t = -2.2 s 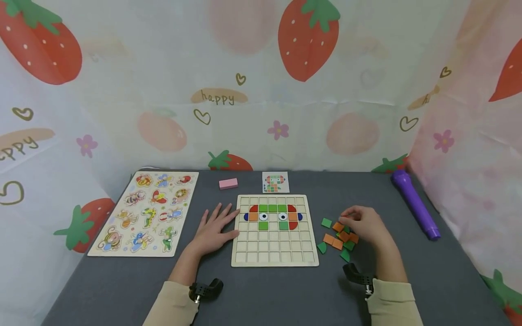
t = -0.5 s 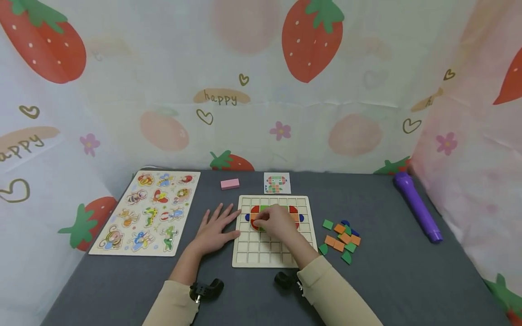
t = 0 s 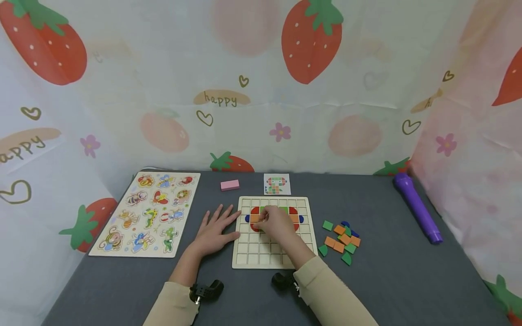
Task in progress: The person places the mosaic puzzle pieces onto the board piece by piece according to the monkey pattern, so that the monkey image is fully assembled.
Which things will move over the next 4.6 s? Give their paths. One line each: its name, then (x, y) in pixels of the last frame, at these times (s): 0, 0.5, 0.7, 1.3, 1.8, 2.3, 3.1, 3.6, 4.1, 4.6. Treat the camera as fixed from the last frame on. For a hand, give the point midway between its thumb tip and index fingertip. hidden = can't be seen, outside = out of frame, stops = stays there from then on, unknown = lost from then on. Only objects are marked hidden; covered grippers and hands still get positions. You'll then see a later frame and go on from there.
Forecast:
orange square tile: (339, 229) (339, 229) (339, 229) (339, 229) (338, 229) (318, 222) (267, 235) stops
right hand: (254, 220) (265, 218) (275, 221) (326, 222) (332, 226) (312, 222) (264, 228) (263, 230) (293, 223) (333, 226)

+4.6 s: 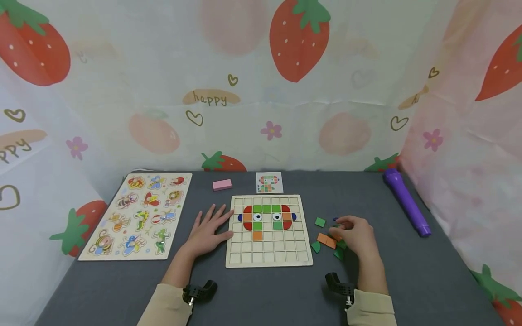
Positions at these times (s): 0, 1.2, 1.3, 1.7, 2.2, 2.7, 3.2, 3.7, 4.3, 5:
orange square tile: hidden (324, 220) (314, 219) (290, 222) (269, 231) (267, 235) stops
right hand: (325, 222) (317, 219) (308, 217) (286, 218) (267, 225) (264, 228) (278, 222) (305, 214) (341, 220) (340, 231)

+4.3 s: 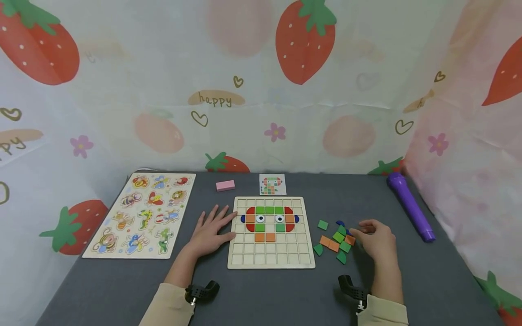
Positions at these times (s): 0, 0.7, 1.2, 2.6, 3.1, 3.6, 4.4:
orange square tile: (350, 239) (349, 238) (349, 237) (276, 241) (270, 247) stops
right hand: (344, 223) (343, 235) (342, 233) (273, 235) (267, 240) (266, 241) (309, 227)

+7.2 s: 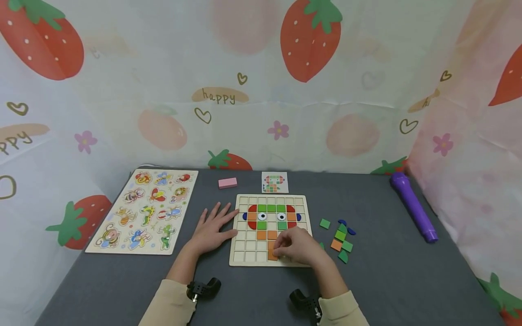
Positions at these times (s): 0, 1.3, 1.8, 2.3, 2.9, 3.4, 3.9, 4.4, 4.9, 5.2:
green square tile: (325, 224) hidden (326, 224) (322, 225) (299, 224) (272, 232) (262, 239) (261, 242) stops
right hand: (270, 246) (299, 225) (312, 217) (315, 219) (294, 220) (270, 225) (260, 231) (258, 235) (259, 237) (276, 224)

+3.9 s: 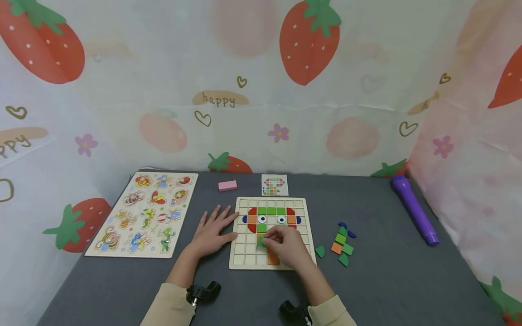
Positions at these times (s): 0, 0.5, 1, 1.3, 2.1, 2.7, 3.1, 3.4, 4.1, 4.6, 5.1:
green square tile: (347, 249) (347, 249) (347, 249) (347, 249) (347, 249) (348, 249) (347, 243) (334, 230) (283, 239) (262, 257) (261, 259)
right hand: (260, 234) (258, 238) (259, 240) (276, 227) (335, 229) (337, 243) (337, 237) (326, 225) (279, 233) (259, 246) (257, 251)

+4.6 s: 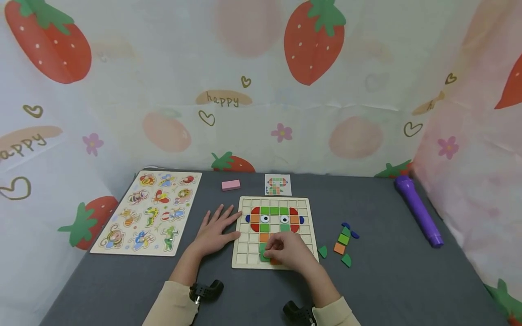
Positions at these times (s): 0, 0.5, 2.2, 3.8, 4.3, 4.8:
green quarter-circle tile: (323, 252) (323, 252) (323, 249) (286, 247) stops
right hand: (262, 246) (260, 250) (316, 244) (283, 240) (282, 242) (294, 234)

